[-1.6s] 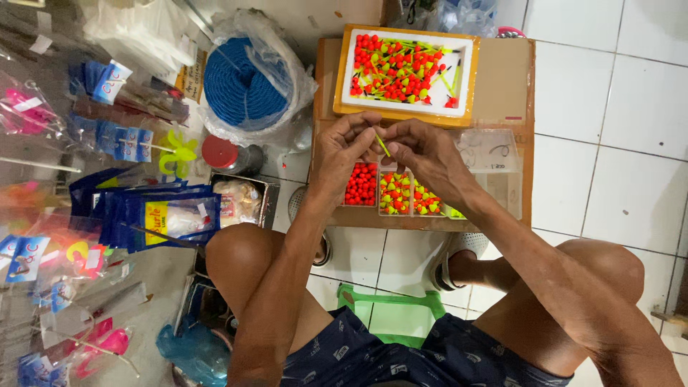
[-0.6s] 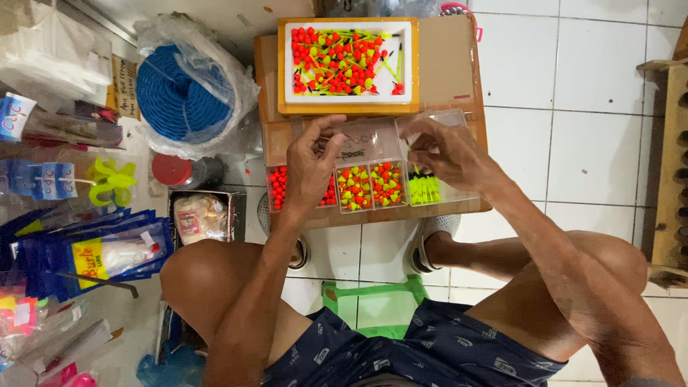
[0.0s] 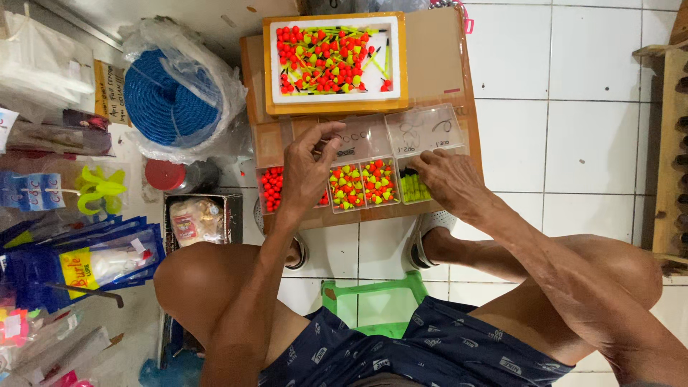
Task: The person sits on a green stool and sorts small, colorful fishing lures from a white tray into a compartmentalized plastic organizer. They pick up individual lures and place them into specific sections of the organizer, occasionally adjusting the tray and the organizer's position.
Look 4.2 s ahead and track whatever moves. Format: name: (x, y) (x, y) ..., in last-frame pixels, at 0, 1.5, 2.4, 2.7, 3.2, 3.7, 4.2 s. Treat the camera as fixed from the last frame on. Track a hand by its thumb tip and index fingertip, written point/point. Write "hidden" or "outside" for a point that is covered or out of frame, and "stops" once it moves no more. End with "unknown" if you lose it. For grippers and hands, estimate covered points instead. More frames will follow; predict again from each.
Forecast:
left hand: (337, 140)/(343, 126) (328, 149)/(337, 137) (336, 148)/(343, 139) (335, 150)/(344, 141) stops
right hand: (423, 177)/(416, 169) (404, 90)/(379, 84) (375, 65)/(389, 54) (375, 69)/(391, 52) (374, 72)/(383, 60) (368, 71)/(380, 61) (355, 76)/(351, 65)

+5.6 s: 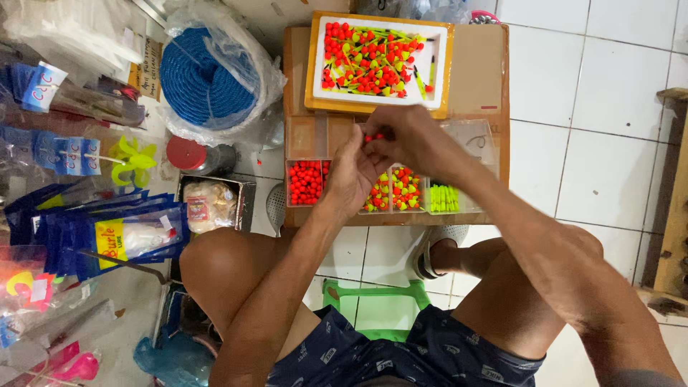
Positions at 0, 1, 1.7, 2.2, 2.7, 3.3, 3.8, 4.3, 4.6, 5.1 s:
small bunch of red bead lures: (373, 138) (371, 153) (336, 135) (314, 124) (347, 143) (296, 118) (299, 126) (302, 134) (303, 138) (333, 143)
left hand: (353, 125)/(380, 124) (367, 132)/(384, 120) (303, 112)/(312, 100) (318, 121)/(326, 104) (342, 132)/(354, 114) (300, 117)/(309, 99) (334, 117)/(343, 134) (312, 109)/(333, 120) (297, 115)/(313, 104) (325, 118)/(342, 100)
right hand: (375, 149)/(365, 139) (383, 144)/(371, 143) (352, 171)/(349, 172) (350, 172)/(347, 174) (350, 149)/(349, 141) (344, 174)/(341, 166) (346, 138)/(345, 129) (341, 147)/(341, 141) (338, 172)/(336, 167) (332, 146)/(331, 130)

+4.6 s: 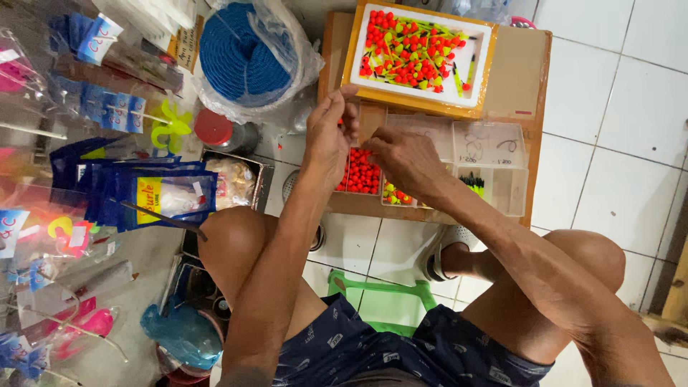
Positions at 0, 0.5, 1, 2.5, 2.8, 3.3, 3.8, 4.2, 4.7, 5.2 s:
small bunch of red bead lures: (341, 121) (372, 128) (372, 135) hidden hidden hidden hidden hidden hidden hidden
left hand: (339, 97)/(355, 88) (367, 102)/(384, 87) (359, 96)/(375, 78) (360, 95)/(372, 84) (361, 96)/(371, 84) (364, 98)/(376, 85) (365, 98)/(379, 86) (366, 100)/(379, 86) (372, 102)/(385, 89) (381, 106)/(393, 95)
right hand: (371, 158)/(371, 153) (373, 130)/(375, 114) (369, 139)/(372, 129) (458, 85)/(470, 77) (465, 68)/(462, 62) (472, 67)/(472, 65) (480, 64)/(469, 62) (453, 77)/(467, 73) (451, 75)/(464, 79) (465, 74)/(463, 74)

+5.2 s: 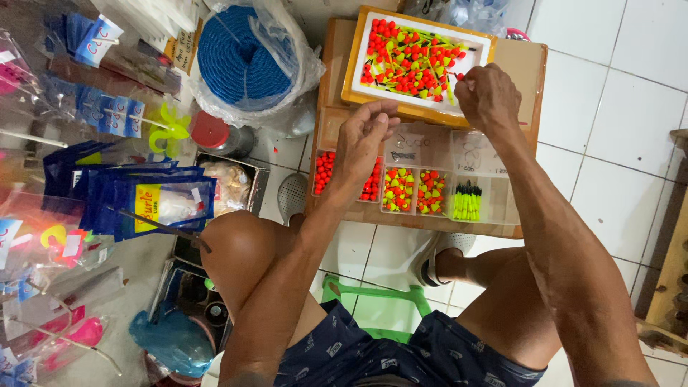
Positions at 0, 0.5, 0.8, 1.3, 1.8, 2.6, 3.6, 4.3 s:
yellow stick lure with black tip: hidden hidden hidden (401, 135) (409, 136) (469, 168) hidden hidden
left hand: (385, 116)/(397, 105) (408, 123)/(418, 108) (407, 123)/(411, 117) (380, 126)/(382, 127) (380, 151)/(385, 151) (400, 137)/(412, 130) (413, 142)/(422, 135) (410, 149)/(417, 144)
right hand: (465, 85)/(462, 85) (417, 136)/(418, 134) (414, 137)/(417, 133) (410, 142)/(410, 144) (418, 149)/(411, 150) (473, 178)/(466, 155) (480, 169)/(475, 161) (475, 67)/(474, 41)

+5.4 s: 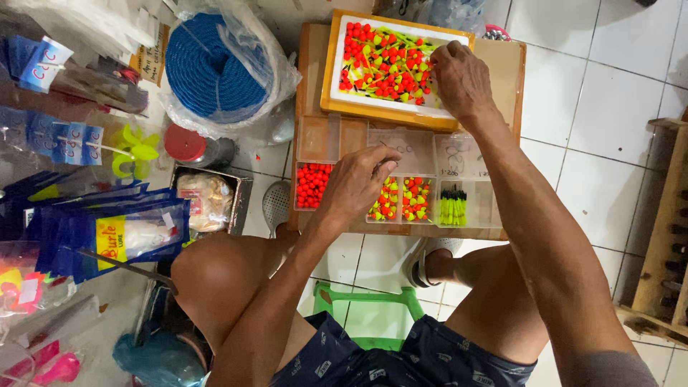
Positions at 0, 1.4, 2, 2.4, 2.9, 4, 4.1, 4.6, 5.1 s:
red and yellow teardrop float: hidden hidden (396, 124) (398, 143) (417, 142) (439, 134) (438, 138) (428, 148) (426, 152)
left hand: (391, 165)/(399, 159) (400, 164)/(409, 159) (381, 130)/(404, 127) (383, 134)/(408, 127) (390, 142)/(411, 133) (375, 162)/(386, 141) (364, 172)/(375, 155) (349, 183)/(356, 171) (348, 201)/(350, 195)
right hand: (434, 67)/(435, 58) (446, 72)/(435, 59) (403, 133)/(392, 119) (399, 151)/(394, 132) (418, 149)/(408, 125) (438, 147)/(433, 116) (438, 150)/(432, 120) (431, 162)/(421, 137) (430, 164)/(419, 139)

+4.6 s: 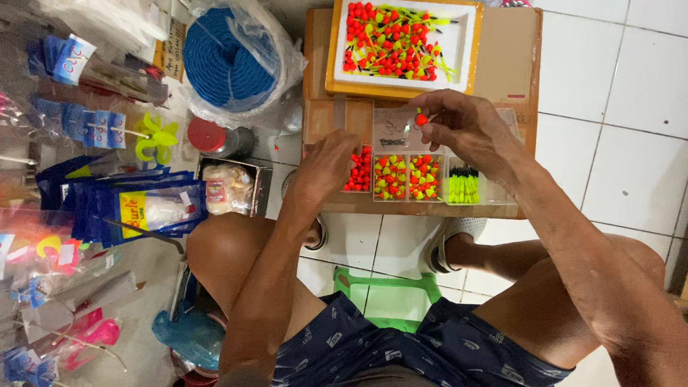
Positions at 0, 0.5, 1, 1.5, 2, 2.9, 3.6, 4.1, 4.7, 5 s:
red and yellow teardrop float: (421, 118) (422, 123) (421, 135) (428, 164) hidden hidden hidden hidden hidden hidden
left hand: (353, 162)/(359, 150) (352, 180)/(354, 175) (355, 184)/(354, 180) (360, 163)/(356, 164) (358, 164)/(360, 165) (358, 173)/(367, 168) (363, 172)/(367, 173) (363, 170)/(367, 172) (362, 165)/(366, 162) (359, 131)/(358, 128)
right hand: (424, 132)/(414, 108) (426, 136)/(415, 111) (423, 148)/(409, 124) (442, 166)/(428, 161) (438, 178)/(424, 179) (465, 33)/(456, 20) (435, 39)/(439, 25) (444, 46)/(448, 44) (442, 38)/(436, 39) (422, 88)/(415, 88)

